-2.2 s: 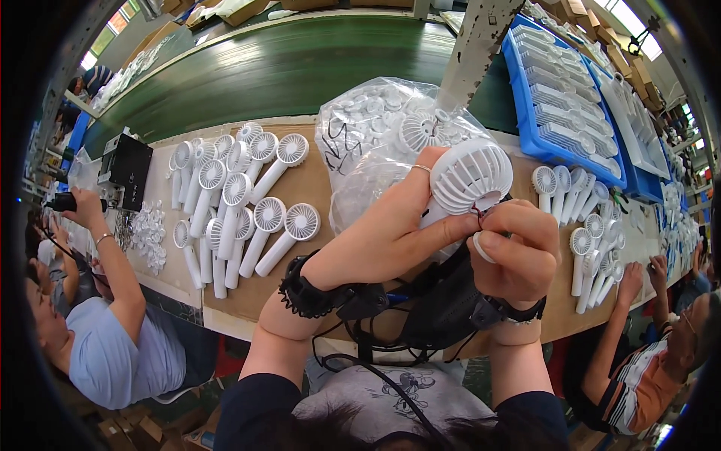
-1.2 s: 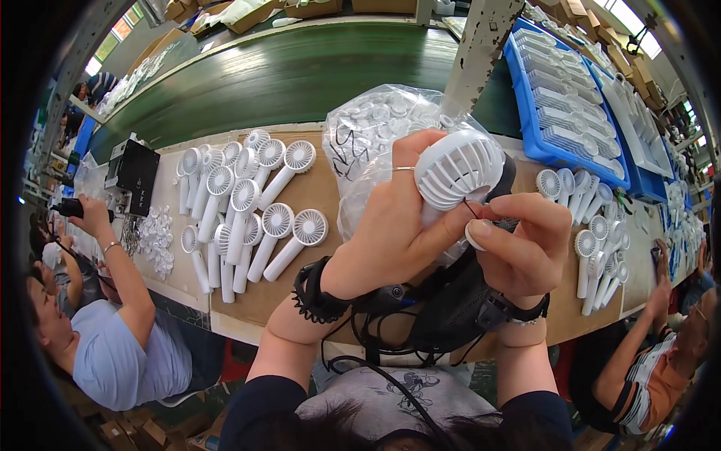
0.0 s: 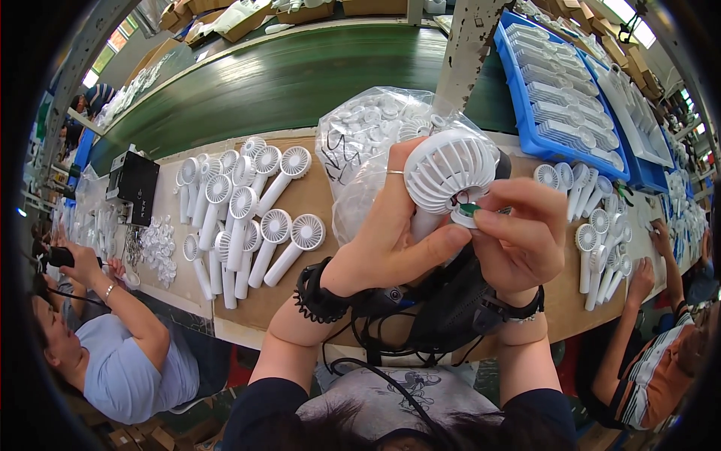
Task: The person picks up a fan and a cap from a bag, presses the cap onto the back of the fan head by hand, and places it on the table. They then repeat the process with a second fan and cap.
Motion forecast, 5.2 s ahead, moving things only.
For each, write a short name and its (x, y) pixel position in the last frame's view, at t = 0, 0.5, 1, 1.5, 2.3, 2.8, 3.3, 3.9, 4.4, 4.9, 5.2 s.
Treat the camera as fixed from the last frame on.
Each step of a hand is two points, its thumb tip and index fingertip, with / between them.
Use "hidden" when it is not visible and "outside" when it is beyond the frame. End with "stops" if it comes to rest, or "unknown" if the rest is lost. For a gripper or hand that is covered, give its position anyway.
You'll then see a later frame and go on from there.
white handheld fan: (445, 180) (453, 180) (457, 184) (456, 187) (465, 181) (459, 171) (452, 171) (445, 173) (439, 173) (452, 178) (452, 185)
small round fan cap: (467, 215) (469, 200) (468, 202) (467, 209) (469, 198) hidden hidden hidden hidden hidden hidden
left hand: (467, 236)/(437, 138) (465, 219)/(448, 161) (461, 219)/(452, 165) (458, 222)/(448, 169) (461, 205)/(453, 161) (476, 190)/(454, 143) (473, 193)/(449, 141) (465, 192)/(438, 140) (466, 194)/(439, 137) (469, 205)/(444, 144) (468, 208)/(442, 146)
right hand: (465, 222)/(479, 213) (472, 208)/(487, 193) (473, 210)/(492, 195) (470, 216)/(488, 202) (476, 200)/(484, 145) (498, 176)/(504, 135) (496, 168)/(500, 117) (491, 166)/(496, 120) (489, 171)/(494, 120) (494, 185)/(494, 133) (494, 189)/(501, 138)

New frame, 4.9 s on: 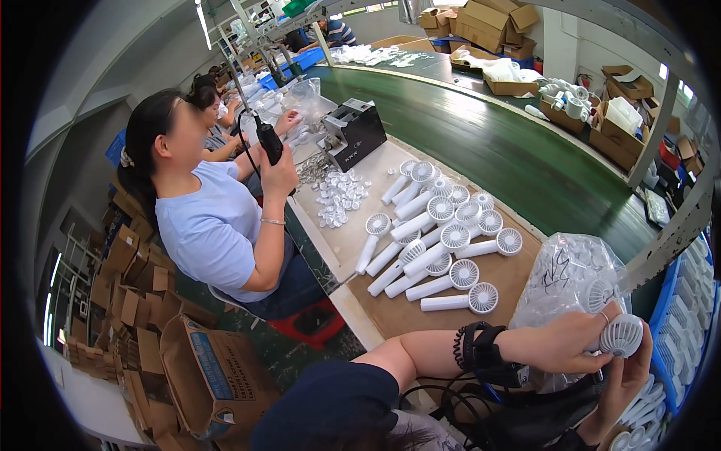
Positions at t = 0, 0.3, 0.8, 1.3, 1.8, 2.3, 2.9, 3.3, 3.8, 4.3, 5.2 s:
white handheld fan: (616, 337) (615, 342) (613, 328) (612, 337) (614, 312) (533, 288) (393, 208) (372, 217) (386, 234) stops
white handheld fan: (600, 293) (600, 293) (600, 293) (600, 293) (600, 293) (600, 293) (612, 325) (639, 309) (636, 322) (609, 308) (604, 318)
small round fan cap: hidden hidden (612, 329) (596, 306) (574, 278) (545, 246) hidden hidden hidden hidden hidden
small round fan cap: hidden hidden hidden hidden hidden hidden hidden (625, 275) (631, 302) (636, 329) (628, 368)
left hand: (602, 360)/(616, 313) (600, 362)/(615, 313) (606, 335)/(613, 317) (601, 346)/(603, 310) (609, 325)/(615, 299) (517, 280)/(542, 268) (389, 224)/(379, 184) (371, 231)/(363, 208) (585, 356)/(617, 309) (607, 324)/(618, 318) (599, 347)/(614, 310)
right hand: (617, 358)/(639, 324) (617, 360)/(641, 330) (617, 341)/(634, 307) (617, 348)/(634, 319) (637, 349)/(663, 315) (611, 342)/(633, 307) (607, 328)/(630, 295) (636, 343)/(632, 307) (620, 373)/(644, 325) (630, 356)/(660, 332) (616, 369)/(637, 357)

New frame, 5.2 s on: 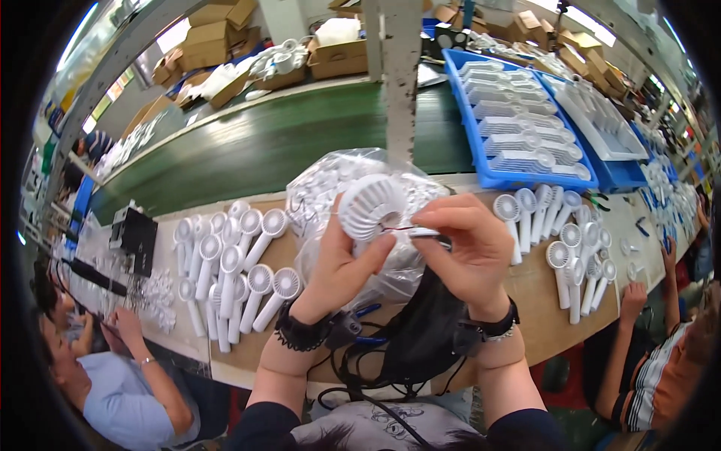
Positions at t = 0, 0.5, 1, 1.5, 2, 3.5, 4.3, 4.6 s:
white handheld fan: (371, 212) (384, 211) (382, 210) (380, 214) (379, 222) (381, 219) (383, 235) (379, 232)
small round fan cap: (424, 233) (416, 266) (398, 276) (399, 263) (422, 248) (424, 252) (425, 261) (423, 262)
left hand: (387, 239)/(375, 197) (395, 244)/(373, 187) (390, 250)/(366, 184) (388, 243)/(358, 177) (388, 244)/(360, 178) (390, 250)/(362, 180) (389, 255)/(347, 179) (389, 257)/(356, 183)
right hand: (420, 243)/(424, 216) (412, 269)/(413, 272) (399, 279)/(397, 285) (403, 264)/(400, 264) (413, 244)/(412, 236) (406, 251)/(421, 237) (410, 249)/(417, 241) (406, 250)/(415, 243)

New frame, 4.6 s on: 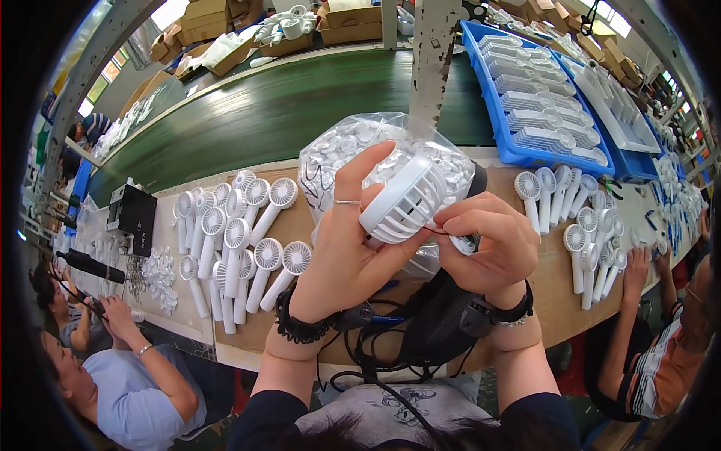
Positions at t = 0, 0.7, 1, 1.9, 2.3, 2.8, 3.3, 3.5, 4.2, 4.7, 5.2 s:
white handheld fan: (402, 205) (405, 205) (405, 199) (403, 192) stops
small round fan cap: (463, 242) (467, 236) (465, 232) (468, 230) (466, 230) (461, 232) (442, 242) (441, 242) (431, 239) stops
left hand: (424, 235)/(389, 150) (427, 235)/(393, 149) (426, 232)/(394, 149) (428, 222)/(400, 150) (425, 218)/(395, 140) stops
right hand: (442, 228)/(459, 222) (441, 224)/(458, 214) (444, 219)/(459, 209) (444, 223)/(451, 210) (444, 220)/(451, 211) (440, 216)/(450, 211) (430, 237)/(435, 219) (437, 240)/(431, 218) (439, 231)/(420, 214) (437, 239)/(419, 215) (448, 234)/(425, 208)

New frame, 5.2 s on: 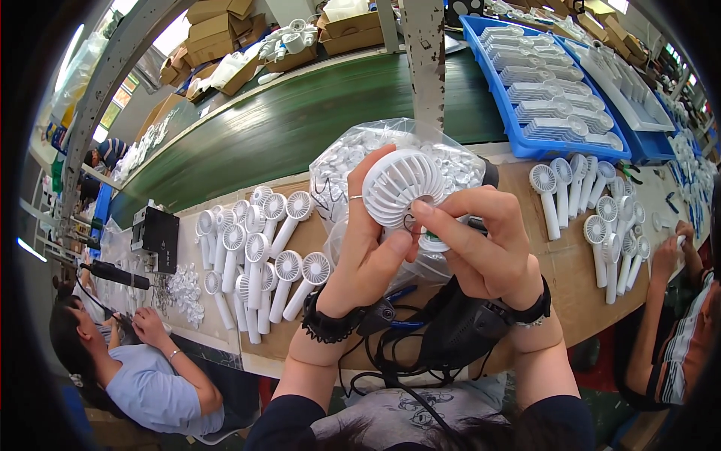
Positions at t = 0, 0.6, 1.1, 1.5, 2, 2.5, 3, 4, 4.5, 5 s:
white handheld fan: (401, 196) (406, 199) (413, 199) (414, 202) (411, 204) (414, 208) (420, 203) (418, 198) (417, 190) (423, 196)
small round fan cap: (434, 241) (438, 235) (434, 228) (433, 221) (432, 220) (434, 222) (431, 217) (426, 199) (426, 193) (441, 202)
left hand: (413, 223)/(385, 149) (413, 223)/(389, 153) (433, 237)/(400, 156) (432, 235)/(412, 185) (428, 234)/(398, 174) (431, 233)/(405, 175) (424, 223)/(408, 171) (422, 208)/(416, 166) (423, 203)/(413, 170) (432, 228)/(410, 177)
right hand: (453, 238)/(422, 214) (451, 234)/(439, 222) (453, 228)/(451, 217) (448, 223)/(457, 208) (445, 223)/(454, 209) (445, 223)/(456, 195) (445, 222)/(440, 169) (442, 208)/(425, 158) (437, 203)/(428, 149) (436, 213)/(431, 144)

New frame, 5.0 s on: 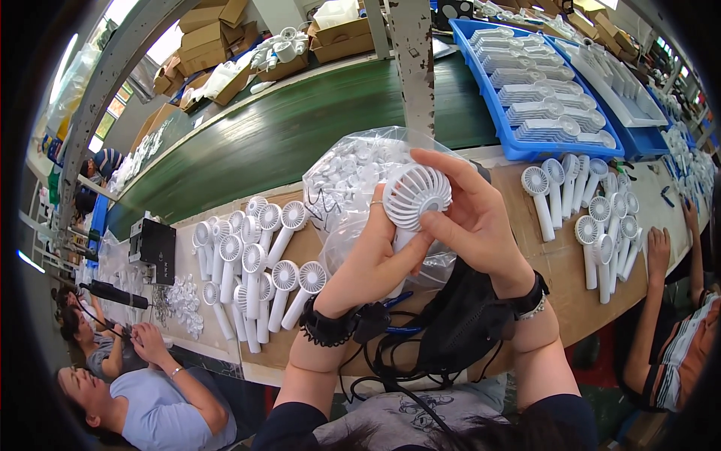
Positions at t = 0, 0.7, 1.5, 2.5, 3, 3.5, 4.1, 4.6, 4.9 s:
white handheld fan: (415, 203) (415, 205) (413, 197) (415, 222) (290, 212) (208, 296) (205, 329) stops
small round fan cap: (433, 209) (426, 200) (420, 201) (457, 218) hidden hidden hidden hidden hidden
left hand: (425, 235)/(402, 185) (430, 231)/(412, 188) (412, 208)/(417, 179) (448, 243)/(435, 176) (331, 219)/(298, 178) (217, 298)/(203, 289) (248, 320)/(225, 295) (353, 337)/(343, 302) (364, 299)/(363, 278)
right hand: (427, 220)/(421, 152) (432, 217)/(417, 155) (430, 210)/(431, 145) (455, 227)/(451, 154) (476, 210)/(469, 128) (536, 299)/(531, 270) (576, 276)/(581, 260) (530, 205)/(546, 196) (527, 209)/(545, 203)

